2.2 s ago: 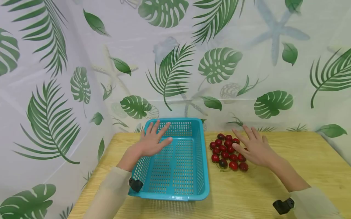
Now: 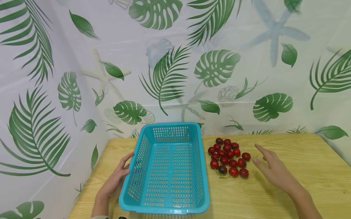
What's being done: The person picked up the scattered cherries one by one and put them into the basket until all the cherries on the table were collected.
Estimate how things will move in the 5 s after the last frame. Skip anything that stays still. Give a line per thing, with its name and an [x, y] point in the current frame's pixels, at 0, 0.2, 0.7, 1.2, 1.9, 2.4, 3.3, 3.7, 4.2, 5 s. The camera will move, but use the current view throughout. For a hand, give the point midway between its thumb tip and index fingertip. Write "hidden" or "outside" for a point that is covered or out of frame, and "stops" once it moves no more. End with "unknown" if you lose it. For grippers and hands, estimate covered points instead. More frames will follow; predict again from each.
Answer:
red cherry: [244, 173] [244, 173] [244, 173] [244, 173] [243, 168] [244, 169] [238, 158] [217, 164] [198, 176] [189, 191]
right hand: [253, 147] [252, 150] [248, 159] [250, 165] [251, 167] [252, 167] [247, 157] [228, 161] [211, 170] [200, 179]

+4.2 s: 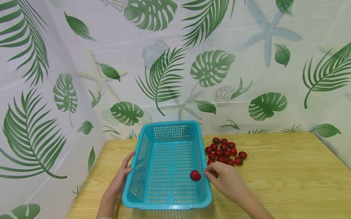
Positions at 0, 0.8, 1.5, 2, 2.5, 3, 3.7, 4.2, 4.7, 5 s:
red cherry: [195, 176] [186, 191] [194, 188] [194, 192] [192, 198] stops
right hand: [208, 169] [197, 179] [198, 179] [197, 177] [195, 176] [197, 166] [234, 147] [245, 147] [244, 151] [242, 154]

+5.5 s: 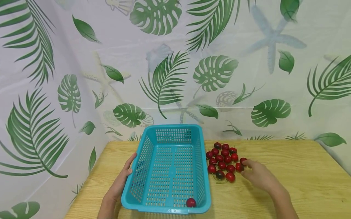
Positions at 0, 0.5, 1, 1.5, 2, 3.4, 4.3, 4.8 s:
right hand: [241, 162] [239, 162] [237, 161] [238, 158] [237, 161] [240, 170] [231, 166] [236, 170]

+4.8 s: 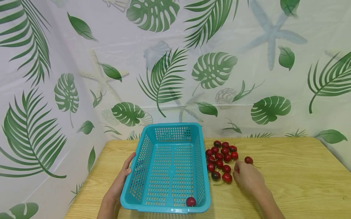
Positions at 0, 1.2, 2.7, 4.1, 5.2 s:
red cherry: hidden hidden [232, 164] [231, 168] [207, 174]
right hand: [236, 168] [237, 167] [238, 162] [237, 160] [209, 167]

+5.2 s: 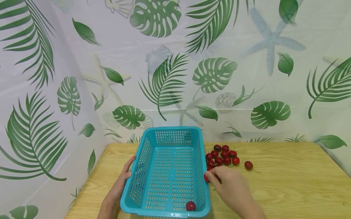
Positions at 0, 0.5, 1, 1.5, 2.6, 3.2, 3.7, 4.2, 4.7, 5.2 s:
red cherry: [207, 178] [195, 187] [188, 203] hidden hidden [192, 184] stops
right hand: [209, 171] [200, 181] [192, 196] [193, 196] [192, 191] [192, 190] [196, 184] [212, 169] [228, 160] [233, 159]

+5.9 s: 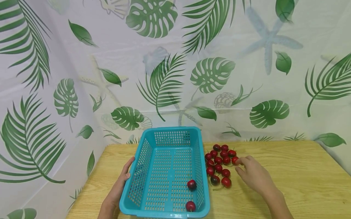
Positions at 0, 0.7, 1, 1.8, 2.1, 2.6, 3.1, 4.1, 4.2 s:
right hand: [236, 162] [234, 165] [233, 167] [231, 169] [230, 168] [224, 168] [225, 168] [231, 173] [231, 173]

